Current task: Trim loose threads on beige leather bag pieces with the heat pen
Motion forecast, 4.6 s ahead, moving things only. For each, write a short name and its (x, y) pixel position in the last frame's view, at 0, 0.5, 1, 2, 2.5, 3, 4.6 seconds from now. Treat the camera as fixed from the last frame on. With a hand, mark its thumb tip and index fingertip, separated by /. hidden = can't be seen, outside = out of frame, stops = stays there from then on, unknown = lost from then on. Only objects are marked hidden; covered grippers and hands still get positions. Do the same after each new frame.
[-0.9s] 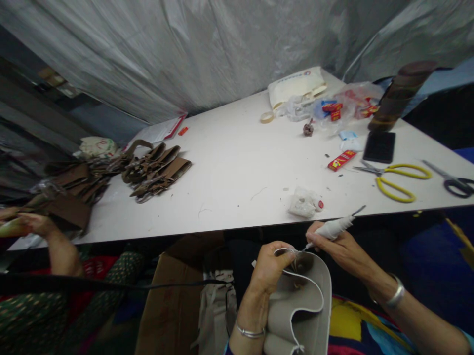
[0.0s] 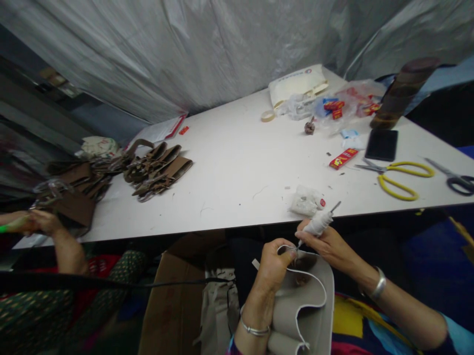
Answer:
beige leather bag: (303, 304) (305, 304) (305, 323) (305, 333) (301, 330) (299, 324) (278, 289)
white tape-wrapped heat pen: (318, 224) (357, 258) (327, 279) (319, 285) (324, 284) (316, 277) (340, 253)
left hand: (297, 254)/(296, 252) (297, 255)/(298, 255) (294, 263)/(293, 261) (296, 271)/(291, 264) (295, 270)/(289, 266) (277, 272)/(275, 262) (256, 325)/(266, 329)
right hand: (298, 233)/(302, 241) (320, 247)/(310, 241) (299, 268)/(301, 262) (299, 268)/(299, 271) (302, 268)/(298, 267) (298, 263)/(300, 263) (311, 246)/(315, 244)

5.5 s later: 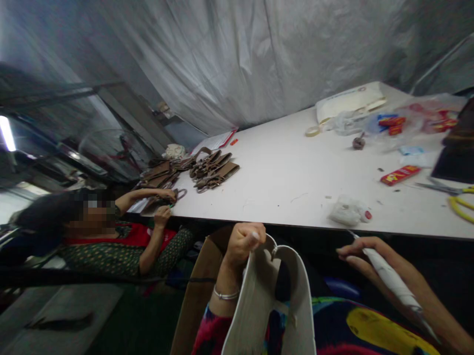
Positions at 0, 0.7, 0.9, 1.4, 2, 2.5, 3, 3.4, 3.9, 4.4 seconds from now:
beige leather bag: (274, 306) (323, 317) (322, 324) (324, 327) (327, 322) (326, 314) (327, 318) (327, 320) (320, 304) (318, 293)
white tape-wrapped heat pen: (390, 277) (346, 282) (351, 285) (365, 265) (375, 261) (386, 266) (385, 257) (384, 256) (369, 276) (349, 272)
left hand: (259, 232)/(250, 251) (294, 240)/(286, 262) (293, 239)/(287, 262) (307, 241)/(295, 264) (319, 236)/(309, 260) (317, 237)/(303, 265) (329, 230)/(312, 256) (328, 231)/(313, 257) (309, 239)/(322, 235) (324, 254)/(324, 248)
right hand: (349, 259)/(352, 251) (319, 264)/(321, 260) (320, 266)/(324, 263) (324, 255)/(334, 248) (332, 252)/(343, 247) (333, 254)/(348, 248) (336, 251)/(350, 243) (335, 251)/(349, 243) (325, 255)/(332, 255) (326, 250)/(323, 251)

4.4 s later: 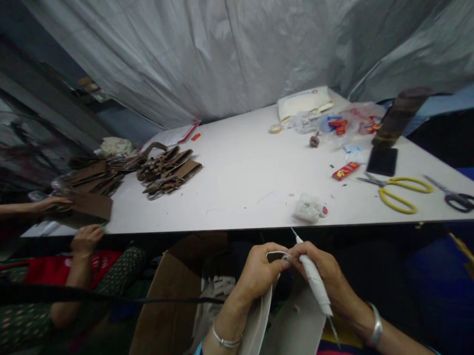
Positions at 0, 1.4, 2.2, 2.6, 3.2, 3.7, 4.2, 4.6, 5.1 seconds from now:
beige leather bag: (287, 314) (294, 289) (292, 295) (290, 306) (289, 285) (286, 276) (285, 286) (285, 288) (283, 291)
white tape-wrapped heat pen: (315, 282) (336, 219) (338, 237) (323, 230) (362, 224) (349, 216) (343, 223) (322, 225) (313, 225)
left hand: (292, 264)/(292, 255) (296, 247)/(295, 247) (298, 250)/(300, 250) (302, 255)/(302, 255) (288, 245)/(287, 245) (280, 239)/(277, 241) stops
right hand: (293, 260)/(291, 262) (314, 213)/(316, 211) (311, 236)/(311, 243) (302, 232)/(307, 244) (332, 216)/(330, 222) (324, 209)/(323, 210) (318, 215)/(318, 214) (297, 227)/(296, 234) (289, 229)/(290, 235)

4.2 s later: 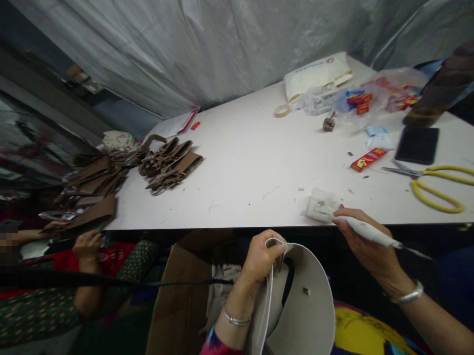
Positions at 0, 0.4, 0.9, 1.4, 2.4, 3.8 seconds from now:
beige leather bag: (295, 301) (294, 304) (293, 309) (295, 308) (297, 326) outside
white tape-wrapped heat pen: (368, 232) (341, 235) (329, 234) (317, 222) (314, 278) (323, 294)
left hand: (287, 248)/(284, 246) (287, 248)/(282, 246) (289, 252)/(283, 248) (286, 252)/(276, 244) (277, 255)/(273, 251) (294, 275)/(290, 262)
right hand: (335, 220)/(334, 217) (309, 236)/(307, 242) (299, 237)/(300, 243) (293, 230)/(293, 234) (285, 264)/(289, 260) (301, 277)/(301, 273)

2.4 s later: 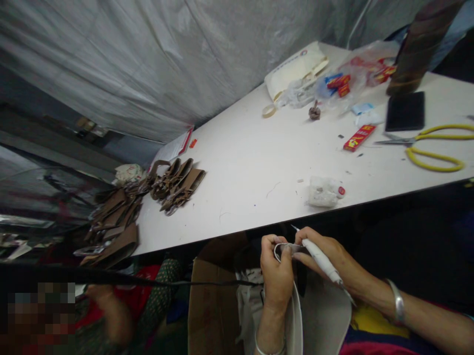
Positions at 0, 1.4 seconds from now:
beige leather bag: (315, 308) (324, 338)
white tape-wrapped heat pen: (322, 260) (333, 273)
left hand: (286, 246)/(282, 243) (304, 261)/(298, 250)
right hand: (294, 253)/(297, 249) (309, 261)/(309, 258)

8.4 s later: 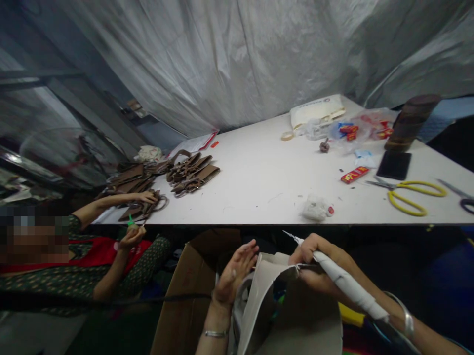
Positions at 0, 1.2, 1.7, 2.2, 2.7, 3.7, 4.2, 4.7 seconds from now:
beige leather bag: (290, 311) (302, 279) (306, 267) (304, 263) (301, 268) (300, 271) (304, 274) (295, 265)
white tape-wrapped heat pen: (347, 284) (333, 255) (360, 224) (343, 215) (333, 211) (337, 220) (322, 214) (354, 211)
left hand: (234, 267)/(246, 245) (306, 241)/(303, 243) (303, 232)/(301, 237) (304, 233)/(302, 236) (304, 236)/(304, 238) (308, 239)/(307, 241) (313, 245)/(310, 246) (296, 229)/(296, 231)
right hand: (296, 270)/(307, 266) (312, 238)/(315, 240) (332, 211)/(334, 212) (322, 209)/(323, 209) (315, 207)/(319, 209) (317, 219)/(318, 230) (307, 220)/(316, 232) (331, 203)/(331, 208)

